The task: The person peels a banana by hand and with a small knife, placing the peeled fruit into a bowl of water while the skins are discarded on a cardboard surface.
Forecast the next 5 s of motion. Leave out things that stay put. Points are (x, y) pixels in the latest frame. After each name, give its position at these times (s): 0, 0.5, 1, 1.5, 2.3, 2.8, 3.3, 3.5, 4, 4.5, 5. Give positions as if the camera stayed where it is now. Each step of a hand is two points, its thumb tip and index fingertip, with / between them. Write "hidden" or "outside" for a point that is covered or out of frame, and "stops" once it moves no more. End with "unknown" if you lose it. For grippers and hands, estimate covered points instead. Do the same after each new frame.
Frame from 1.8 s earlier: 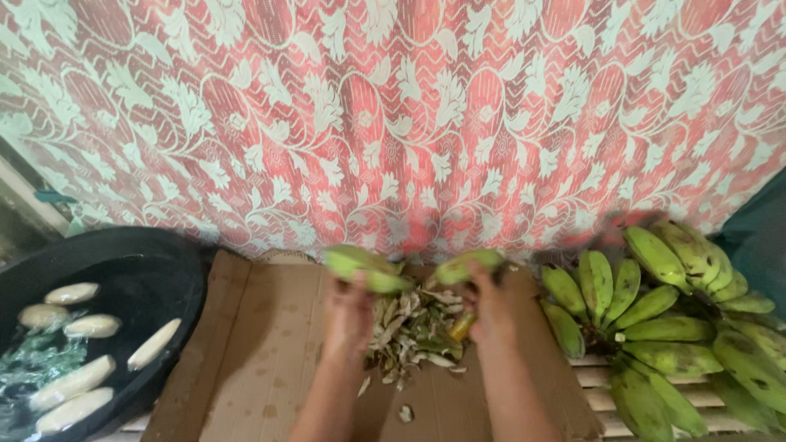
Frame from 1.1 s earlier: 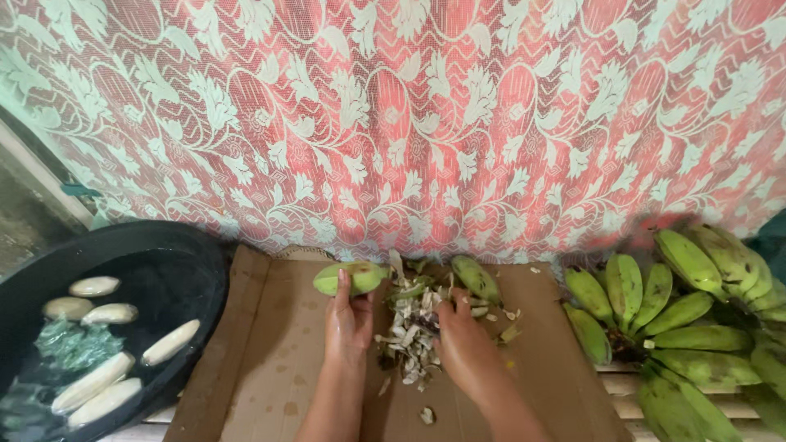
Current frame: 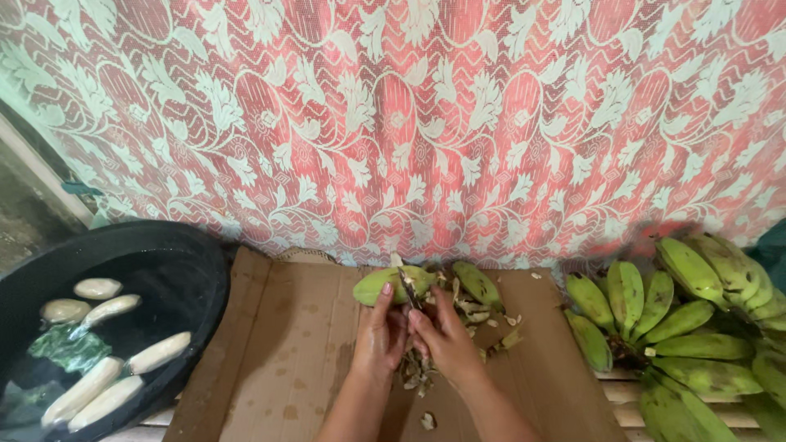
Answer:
green banana with cream flesh: (392, 286) (391, 287) (398, 288) (401, 299) (403, 316) (398, 323) (397, 329) (407, 326) (381, 289) (386, 286) (387, 286)
small yellow-handled knife: (418, 308) (430, 316) (442, 320) (445, 323) (459, 333) (445, 342) (445, 343) (448, 337) (441, 313) (410, 330) (422, 330)
left hand: (386, 291)/(390, 276) (396, 291)/(380, 269) (407, 297)/(390, 273) (376, 285)/(400, 283) (399, 304)/(410, 297) (395, 314)/(407, 305) (401, 328)/(403, 311) (410, 340)/(410, 312) (360, 277)/(379, 267) (370, 279)/(384, 269) (372, 278)/(376, 261)
right hand: (413, 316)/(423, 285) (423, 308)/(421, 300) (436, 302)/(434, 296) (429, 318)/(426, 303) (452, 307)/(440, 305) (432, 328)/(424, 301) (429, 326)/(421, 311) (433, 320)/(428, 313) (429, 315)/(439, 285) (397, 340)/(401, 291) (411, 318)/(405, 289)

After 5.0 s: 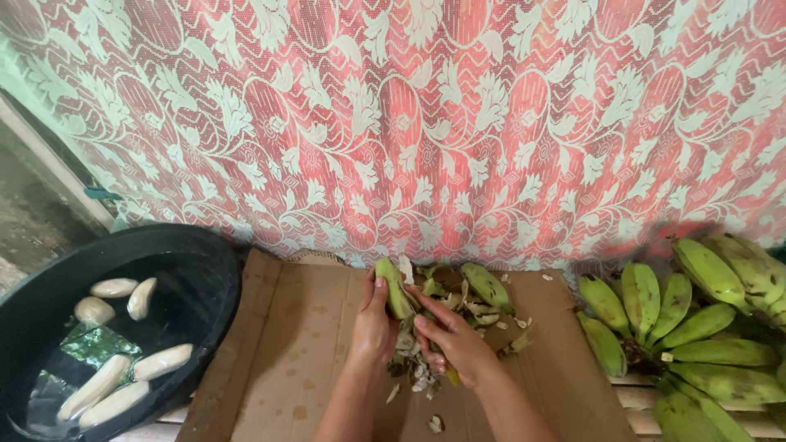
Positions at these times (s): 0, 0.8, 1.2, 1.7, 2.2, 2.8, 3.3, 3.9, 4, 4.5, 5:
green banana with cream flesh: (393, 287) (401, 289) (406, 290) (407, 293) (415, 292) (375, 282) (385, 281) (383, 283) (385, 282) (393, 280) (404, 281)
small yellow-handled knife: (429, 331) (435, 335) (438, 334) (444, 338) (452, 332) (430, 318) (414, 323) (422, 323) (421, 323) (430, 334) (437, 331)
left hand: (379, 280)/(382, 262) (396, 288)/(383, 267) (408, 294)/(394, 268) (398, 290)/(391, 264) (415, 296)/(405, 265) (354, 274)/(374, 257) (366, 274)/(386, 262) (372, 279)/(373, 259) (374, 279)/(372, 259) (398, 284)/(380, 260) (410, 290)/(391, 259)
right hand: (417, 320)/(411, 290) (430, 312)/(423, 286) (428, 313)/(427, 288) (437, 308)/(425, 288) (445, 302)/(435, 284) (419, 320)/(433, 278) (405, 337)/(407, 288) (414, 325)/(410, 289) (409, 329)/(409, 288) (420, 313)/(419, 286) (427, 308)/(426, 283)

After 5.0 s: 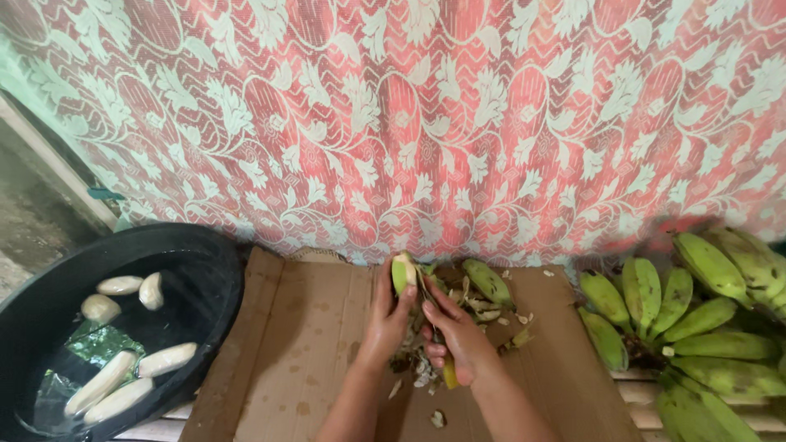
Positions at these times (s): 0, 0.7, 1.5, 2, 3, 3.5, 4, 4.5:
green banana with cream flesh: (404, 280) (395, 291) (407, 298) (371, 278) (387, 286) (394, 288) (398, 292) (409, 300)
small yellow-handled knife: (436, 329) (438, 340) (443, 343) (449, 319) (434, 336) (431, 332) (450, 330) (442, 337)
left hand: (410, 289)/(391, 258) (390, 288)/(387, 263) (414, 315)/(406, 272) (346, 274)/(364, 253) (367, 277)/(380, 258) (376, 282)/(388, 264) (378, 280)/(399, 269) (391, 286)/(407, 274)
right hand: (426, 307)/(426, 282) (421, 318)/(415, 290) (435, 309)/(427, 291) (438, 310)/(443, 284) (422, 317)/(415, 295) (417, 315)/(421, 288) (443, 308)/(431, 289) (427, 317)/(437, 280)

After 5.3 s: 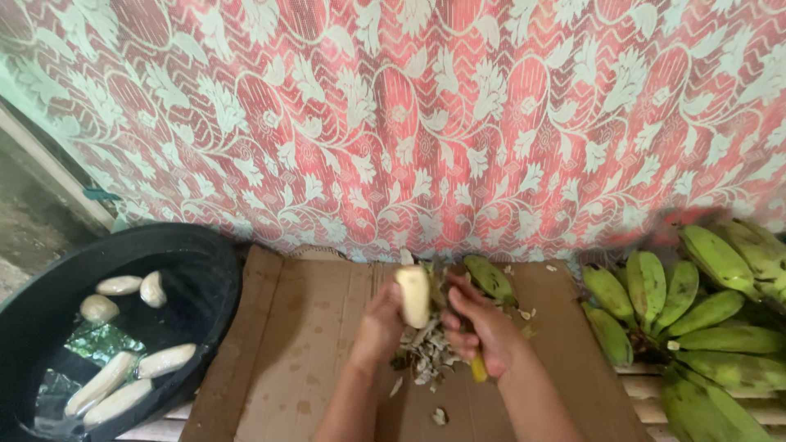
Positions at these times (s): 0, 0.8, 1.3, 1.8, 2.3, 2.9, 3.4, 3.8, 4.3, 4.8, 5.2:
green banana with cream flesh: (414, 296) (384, 283) (382, 282) (380, 286) (384, 285) (391, 289) (396, 294) (400, 298) (403, 292) (412, 293) (415, 297)
small yellow-handled knife: (462, 322) (420, 314) (424, 327) (423, 336) (426, 322) (422, 329) (434, 335) (443, 333) (445, 332) (442, 334) (454, 331)
left hand: (394, 282)/(415, 276) (371, 279)/(377, 260) (366, 276)/(379, 260) (367, 280)/(374, 263) (365, 273)/(382, 260) (383, 283)/(387, 265) (391, 284)/(395, 266) (395, 289)/(401, 270) (402, 289)/(400, 265) (421, 301)/(410, 270) (420, 308)/(413, 274)
right hand: (457, 296)/(444, 281) (406, 319)/(408, 285) (410, 325)/(411, 285) (408, 323)/(405, 287) (419, 317)/(428, 278) (409, 318)/(413, 283) (423, 316)/(418, 287) (436, 308)/(422, 288) (439, 303)/(424, 286) (429, 314)/(429, 282) (449, 301)/(435, 282)

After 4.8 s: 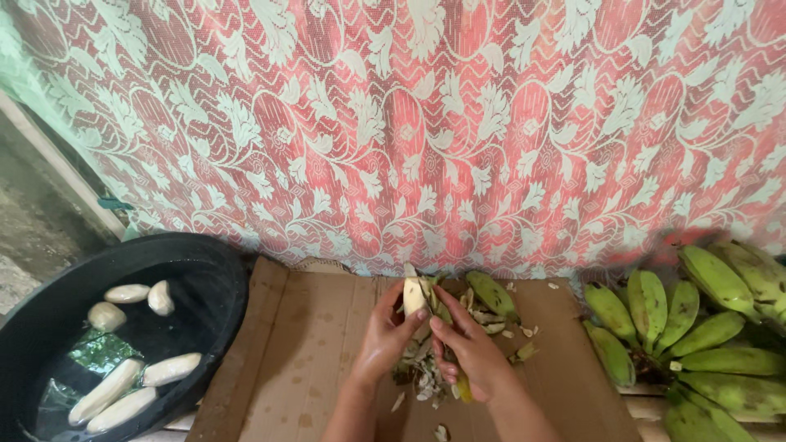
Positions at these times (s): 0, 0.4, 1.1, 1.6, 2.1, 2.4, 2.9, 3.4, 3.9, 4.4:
green banana with cream flesh: (416, 303) (420, 307) (388, 286) (398, 292) (401, 293) (402, 293) (399, 297) (351, 284) (383, 290) (383, 289)
small yellow-handled knife: (446, 344) (458, 342) (422, 328) (429, 323) (445, 342) (441, 340) (450, 344) (473, 326) (411, 334) (419, 325)
left hand: (426, 311)/(415, 280) (425, 318)/(418, 284) (378, 284)/(384, 271) (393, 291)/(390, 271) (394, 293)/(396, 268) (398, 293)/(392, 270) (394, 300)/(394, 268) (328, 282)/(341, 258) (368, 284)/(379, 267) (368, 284)/(381, 268)
right hand: (434, 324)/(433, 292) (453, 311)/(440, 293) (411, 338)/(427, 288) (417, 326)/(422, 291) (433, 323)/(421, 296) (427, 327)/(426, 294) (443, 319)/(425, 300) (479, 300)/(461, 272) (400, 343)/(409, 293) (408, 335)/(409, 296)

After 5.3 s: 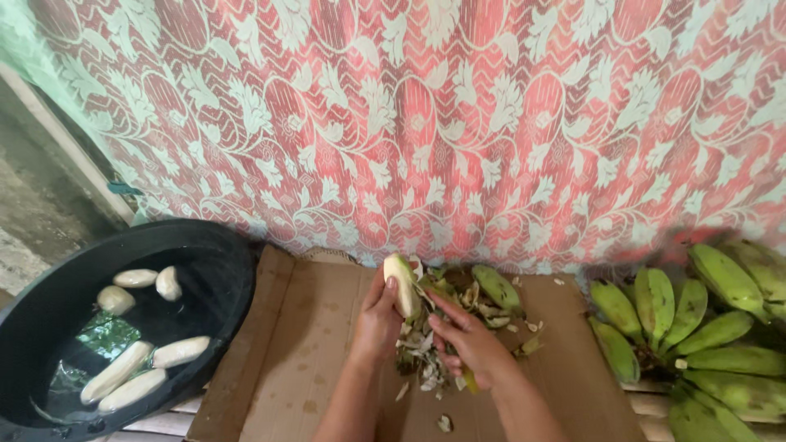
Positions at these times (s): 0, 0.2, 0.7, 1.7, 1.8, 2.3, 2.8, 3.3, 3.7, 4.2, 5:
green banana with cream flesh: (402, 286) (401, 285) (414, 290) (399, 284) (399, 286) (404, 287) (410, 287) (414, 293) (423, 295) (420, 299) (411, 303)
small yellow-handled knife: (446, 335) (436, 328) (456, 337) (421, 320) (425, 320) (433, 319) (442, 328) (446, 335) (448, 330) (459, 335) (450, 312)
left hand: (390, 279)/(398, 258) (392, 279)/(405, 261) (407, 287)/(411, 264) (385, 279)/(399, 266) (387, 279)/(400, 264) (395, 284)/(401, 263) (402, 284)/(406, 266) (404, 286)/(405, 269) (418, 292)/(414, 271) (418, 294)/(416, 270) (399, 285)/(419, 273)
right hand: (432, 318)/(427, 290) (422, 329)/(423, 290) (446, 309)/(437, 288) (411, 330)/(424, 284) (415, 325)/(425, 282) (423, 326)/(428, 285) (432, 318)/(434, 287) (435, 320)/(434, 288) (438, 311)/(443, 277) (446, 314)/(448, 285) (440, 320)/(466, 265)

